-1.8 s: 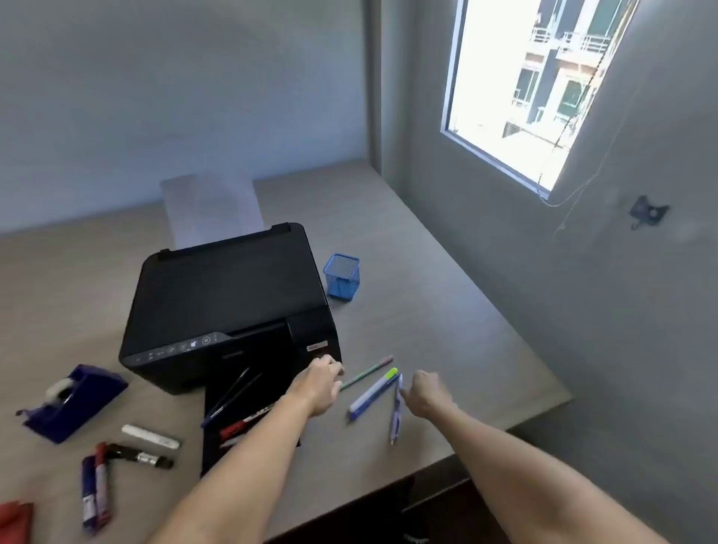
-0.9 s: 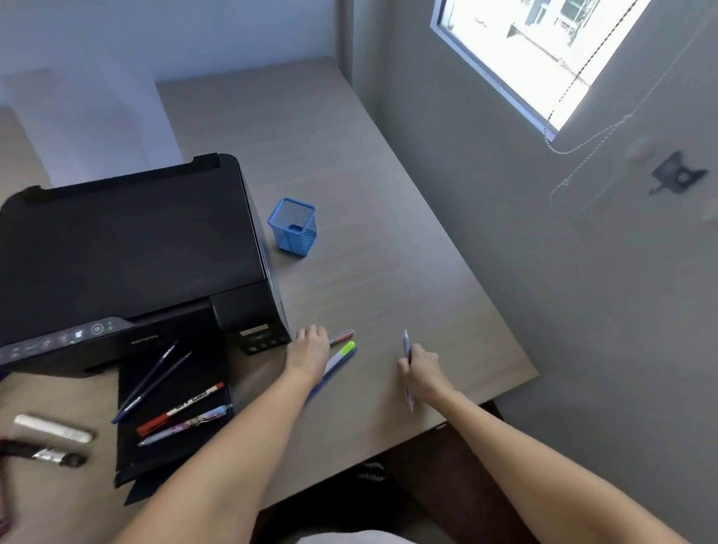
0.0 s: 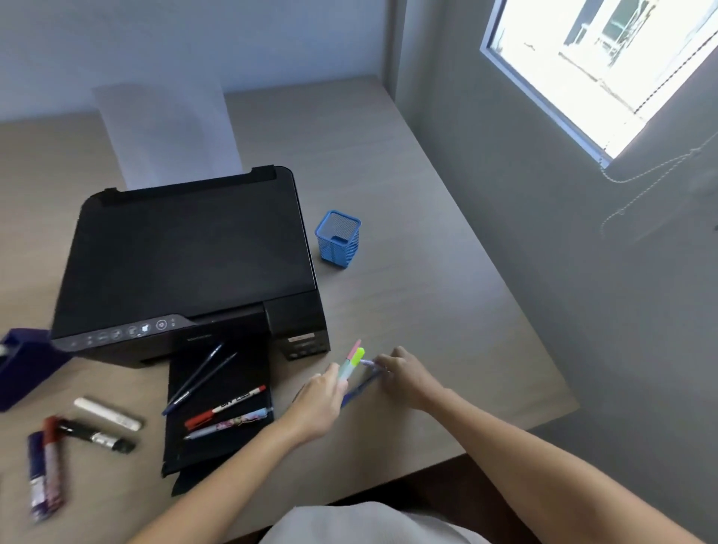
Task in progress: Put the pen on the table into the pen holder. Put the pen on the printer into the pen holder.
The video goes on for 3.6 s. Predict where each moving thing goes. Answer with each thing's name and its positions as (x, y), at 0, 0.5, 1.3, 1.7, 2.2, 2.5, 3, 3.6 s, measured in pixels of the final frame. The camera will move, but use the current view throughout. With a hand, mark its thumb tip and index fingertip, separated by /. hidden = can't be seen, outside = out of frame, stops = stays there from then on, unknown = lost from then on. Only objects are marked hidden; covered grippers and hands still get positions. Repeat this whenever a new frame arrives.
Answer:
yellow-capped highlighter and green-pink pen: (349, 363) (340, 231) (326, 217) (332, 231) (334, 222) stops
lavender pen and blue pen: (374, 370) (388, 267) (356, 213) (353, 220) stops
left hand: (344, 377)/(337, 387) (338, 238)/(350, 249) (328, 215)/(329, 218) (324, 203)/(320, 195) (194, 350)/(198, 349) (172, 384)/(181, 374) (154, 391)/(164, 365) (174, 391)/(175, 385)
right hand: (387, 378)/(378, 370) (403, 288)/(394, 291) (351, 218)/(353, 226) (357, 197)/(357, 191) (265, 281)/(254, 280) (243, 384)/(235, 387) (239, 387)/(231, 381) (242, 420)/(237, 401)

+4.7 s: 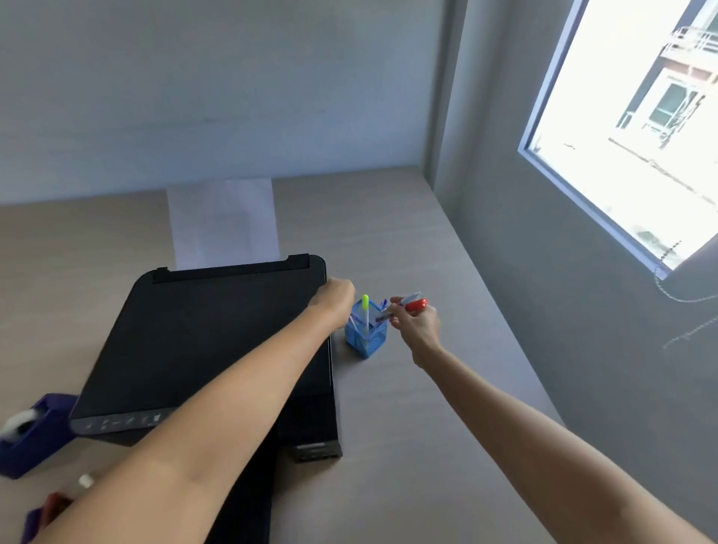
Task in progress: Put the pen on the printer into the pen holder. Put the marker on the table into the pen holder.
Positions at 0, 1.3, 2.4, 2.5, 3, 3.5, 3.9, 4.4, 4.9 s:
red pen and patterned pen: (404, 307) (358, 314) (358, 314) (358, 314) (358, 314) (358, 314) hidden hidden hidden
blue and red markers: (45, 516) (45, 516) (48, 526) (63, 520) (7, 442) (319, 284) (358, 288) (363, 321) (358, 315)
black and white markers: (85, 482) (85, 482) (117, 486) (109, 485) (126, 388) (411, 303) (388, 299) (374, 309) (375, 311)
left hand: (340, 313)/(344, 311) outside (31, 530)/(29, 523) (61, 512)/(51, 517) (29, 425)/(30, 444) (341, 284)/(331, 278) (370, 296)/(368, 290) (357, 287)/(369, 292) (245, 257)/(252, 246)
right hand: (393, 306)/(389, 304) (31, 444)/(19, 449) (107, 508)/(131, 483) (96, 504)/(119, 484) (97, 376)/(112, 411) (391, 301)/(396, 306) (376, 294)/(379, 301) (381, 295)/(377, 302) (314, 246)/(305, 242)

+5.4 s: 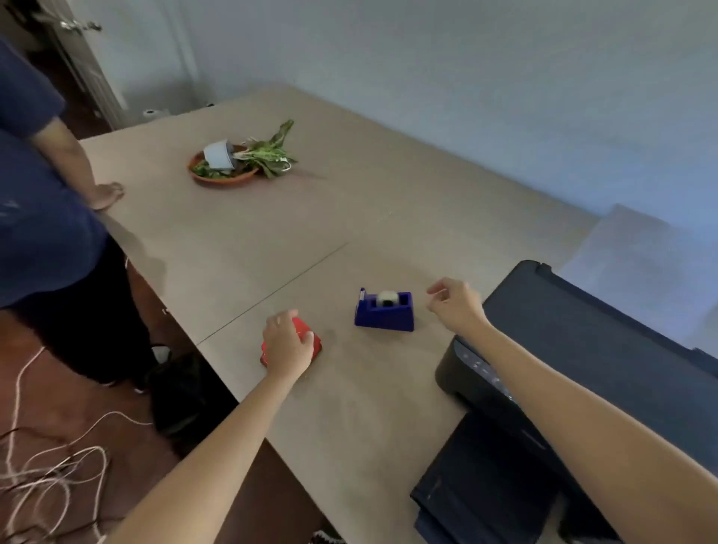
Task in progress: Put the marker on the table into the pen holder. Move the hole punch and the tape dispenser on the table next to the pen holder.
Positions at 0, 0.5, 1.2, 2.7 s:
red hole punch: (295, 342) (293, 359) (370, 306) (673, 530)
blue tape dispenser: (385, 311) (380, 312) (469, 261) outside
left hand: (308, 333)/(295, 316) (282, 340)/(274, 348) (364, 294)/(360, 299) (717, 523)/(708, 532)
right hand: (430, 303)/(429, 295) (383, 325)/(394, 305) (472, 275)/(494, 266) outside

